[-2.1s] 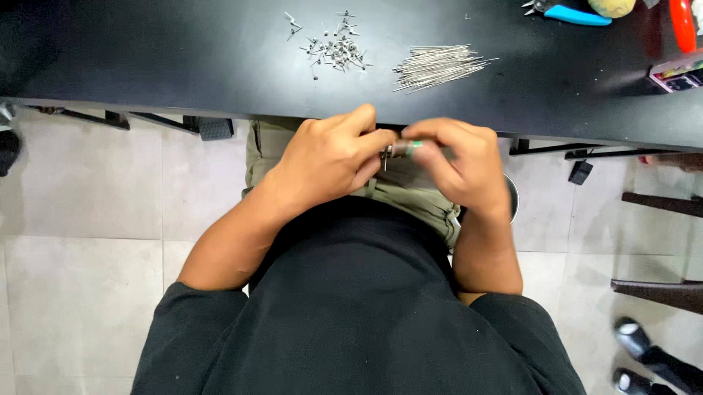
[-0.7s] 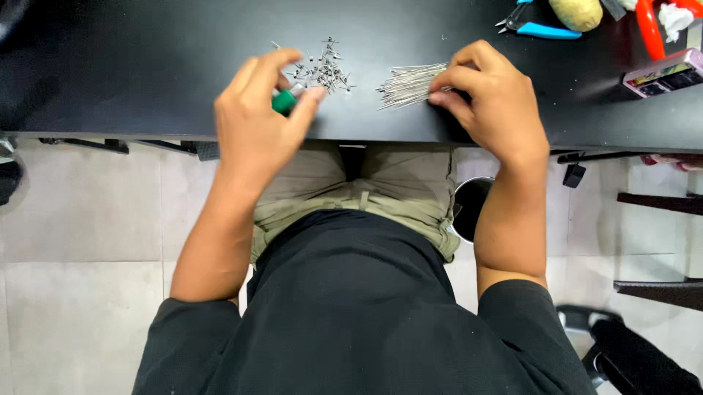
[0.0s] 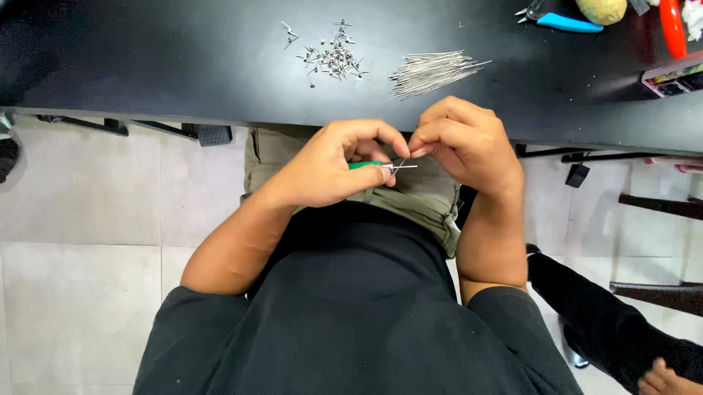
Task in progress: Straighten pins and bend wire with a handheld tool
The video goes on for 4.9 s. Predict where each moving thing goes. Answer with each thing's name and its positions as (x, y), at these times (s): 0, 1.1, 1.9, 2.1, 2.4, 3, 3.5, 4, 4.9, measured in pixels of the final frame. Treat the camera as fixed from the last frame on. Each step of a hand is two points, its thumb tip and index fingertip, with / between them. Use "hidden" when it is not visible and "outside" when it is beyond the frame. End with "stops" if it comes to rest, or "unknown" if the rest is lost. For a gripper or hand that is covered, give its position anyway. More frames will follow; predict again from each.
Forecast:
green-handled tool with thin steel rod: (370, 167) (363, 153) (373, 162) (375, 160) (378, 161) (365, 154) (297, 90) (381, 166) (363, 150)
green-handled winding tool with metal barrel: hidden (405, 149) (405, 160) (403, 156) (405, 158) (419, 148) hidden hidden (424, 147)
thin steel wire pin: (402, 162) (386, 145) (388, 153) (381, 166) (390, 159) (384, 151) hidden hidden hidden
thin steel wire pin: hidden hidden hidden hidden hidden hidden hidden (417, 152) (382, 124)
left hand: (386, 172)/(407, 151) (377, 160)/(385, 140) (373, 159)/(403, 120) (372, 160)/(382, 155) (373, 161)/(391, 143) (370, 161)/(395, 103) (332, 76)/(316, 50) (386, 168)/(401, 148) (380, 164)/(383, 136)
right hand: (409, 142)/(415, 148) (414, 150)/(408, 160) (409, 150)/(405, 166) (405, 157)/(402, 149) (414, 141)/(408, 166) (418, 152)/(413, 139) (448, 86)/(448, 75) (439, 111)/(437, 124) (412, 156)/(420, 145)

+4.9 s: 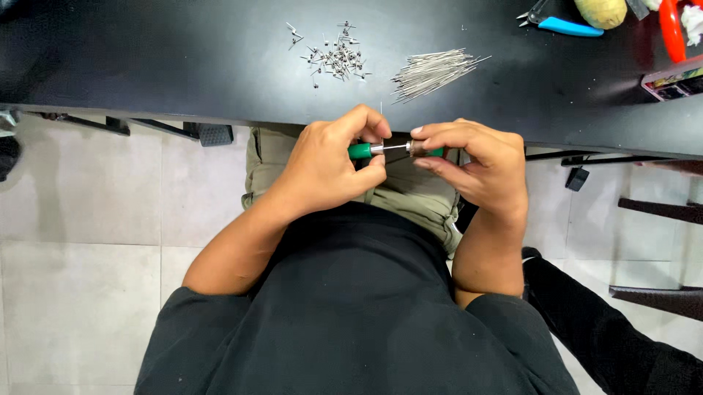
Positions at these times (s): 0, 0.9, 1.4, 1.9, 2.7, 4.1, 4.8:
green-handled tool with thin steel rod: (364, 150) (384, 161) (378, 156) (373, 158) (299, 82) (374, 171) (369, 162)
green-handled winding tool with metal barrel: (424, 148) (409, 159) (404, 155) (410, 156) hidden hidden (410, 160)
thin steel wire pin: (382, 125) (389, 166) (382, 164) (388, 162) hidden hidden hidden
thin steel wire pin: hidden hidden hidden hidden hidden (410, 156) (394, 146)
left hand: (380, 164)/(383, 136) (375, 161)/(388, 152) (370, 154)/(383, 148) (375, 157)/(391, 145) (336, 69)/(317, 46) (390, 178)/(411, 165) (385, 172)/(394, 147)
right hand: (412, 156)/(420, 146) (421, 140)/(421, 169) (409, 153)/(401, 146) (401, 164)/(399, 151) (457, 81)/(457, 66) (422, 127)/(423, 143) (414, 163)/(414, 169)

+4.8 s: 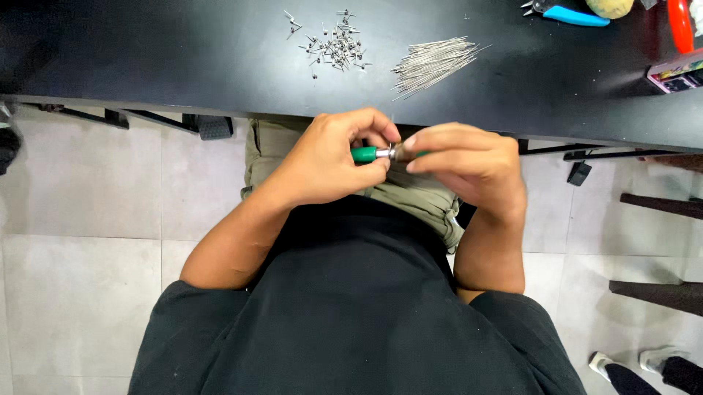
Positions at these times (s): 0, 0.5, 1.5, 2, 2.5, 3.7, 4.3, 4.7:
green-handled tool with thin steel rod: (367, 155) (383, 155) (373, 155) (359, 123) (332, 117) (366, 143) (392, 155) (390, 152)
green-handled winding tool with metal barrel: (409, 153) (409, 153) (408, 153) (482, 103) hidden (427, 138) (418, 155) (416, 150)
thin steel wire pin: (392, 138) (386, 164) (392, 150) hidden hidden hidden hidden hidden
thin steel wire pin: hidden hidden hidden hidden hidden (387, 118) (399, 140) (400, 151)
left hand: (383, 165)/(392, 140) (376, 157)/(388, 147) (377, 158)/(395, 140) (373, 136)/(384, 65) (361, 104)/(362, 77) (383, 154)/(389, 127) (388, 157)/(402, 131) (383, 147)/(410, 124)
right hand: (413, 156)/(413, 162) (420, 142)/(415, 157) (405, 156)/(403, 155) (461, 117)/(460, 85) (450, 60)/(450, 62) (417, 144)/(422, 137) (435, 127)/(429, 169) (431, 125)/(428, 167)

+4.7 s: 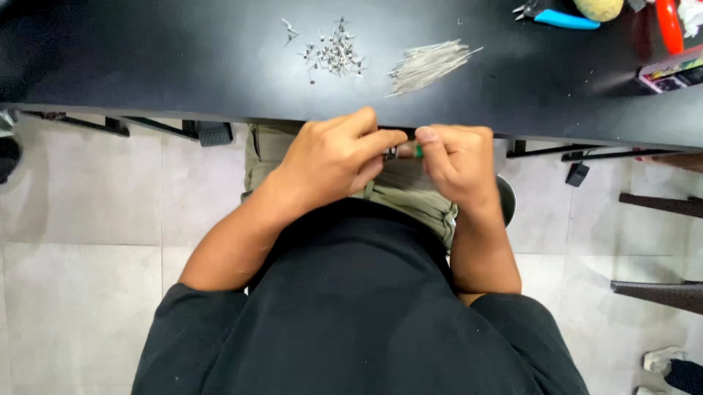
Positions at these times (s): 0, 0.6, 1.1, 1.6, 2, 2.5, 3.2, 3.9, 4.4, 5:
green-handled tool with thin steel rod: (386, 153) (369, 157) (363, 139) (302, 81) (345, 124) (361, 143) (368, 163) (367, 155) (379, 154) (382, 150)
green-handled winding tool with metal barrel: (411, 150) (407, 156) (446, 121) hidden hidden hidden (456, 122) (408, 153) (403, 151) (412, 153)
thin steel wire pin: (395, 151) (386, 159) (382, 136) hidden hidden hidden hidden hidden hidden hidden
thin steel wire pin: hidden hidden hidden hidden hidden hidden (407, 141) (393, 135) (384, 163) (394, 148)
left hand: (378, 148)/(404, 124) (374, 159)/(385, 147) (374, 156)/(389, 88) (339, 69)/(313, 33) (377, 121)/(377, 98) (385, 142)/(390, 127) (386, 171)/(405, 153) (380, 166)/(390, 141) (374, 149)/(377, 149) (377, 146)/(404, 127)
right hand: (425, 126)/(423, 168) (403, 163)/(397, 147) (442, 130)/(437, 110) (479, 51)/(477, 48) (475, 58)/(471, 59) (444, 60)/(442, 64) (422, 124)/(421, 121) (410, 155)/(410, 170) (411, 150)/(404, 144) (416, 142)/(408, 150)

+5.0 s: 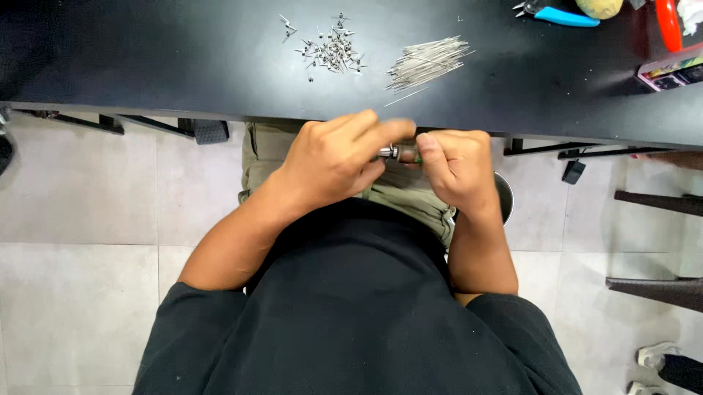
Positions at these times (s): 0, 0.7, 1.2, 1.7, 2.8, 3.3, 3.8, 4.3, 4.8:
green-handled tool with thin steel rod: (380, 153) (369, 143) (309, 91) (380, 157) (362, 147) (382, 152) (378, 151) (369, 154) (368, 145)
green-handled winding tool with metal barrel: (411, 155) (438, 131) hidden hidden (407, 144) (408, 151) (406, 148) (407, 151) (411, 143)
thin steel wire pin: hidden hidden hidden (405, 151) (388, 130) (390, 152) (384, 158) (385, 155) (388, 144)
left hand: (375, 148)/(402, 130) (377, 159)/(401, 95) (346, 79)/(321, 30) (384, 161)/(405, 140) (377, 155)/(387, 132) (377, 150)/(387, 140) (373, 146)/(380, 147) (375, 155)/(390, 140) (374, 150)/(401, 100)
right hand: (415, 144)/(406, 152) (430, 138)/(426, 118) (431, 68)/(432, 68) (409, 126)/(417, 135) (412, 144)/(410, 158) (422, 127)/(416, 158) (412, 142)/(402, 138) (399, 156)/(397, 144) (415, 136)/(408, 147)

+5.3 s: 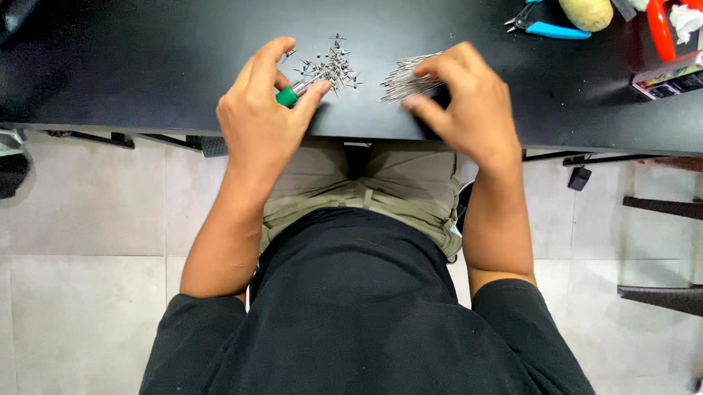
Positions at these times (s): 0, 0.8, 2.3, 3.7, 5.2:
green-handled tool with thin steel rod: (289, 97) (377, 169) (375, 163) (359, 150) (358, 156)
green-handled winding tool with metal barrel: hidden hidden (400, 159) (432, 134) (431, 140)
thin steel wire pin: (398, 132) (399, 161) (375, 171) (374, 147) hidden
left hand: (325, 83)/(290, 49) (380, 170)/(400, 151) (365, 157)/(381, 152) (367, 165)/(383, 96) (372, 167)/(387, 142)
right hand: (406, 107)/(418, 77) (407, 139)/(416, 142) (408, 145)/(416, 169) (427, 140)/(422, 120) (422, 146)/(415, 126)

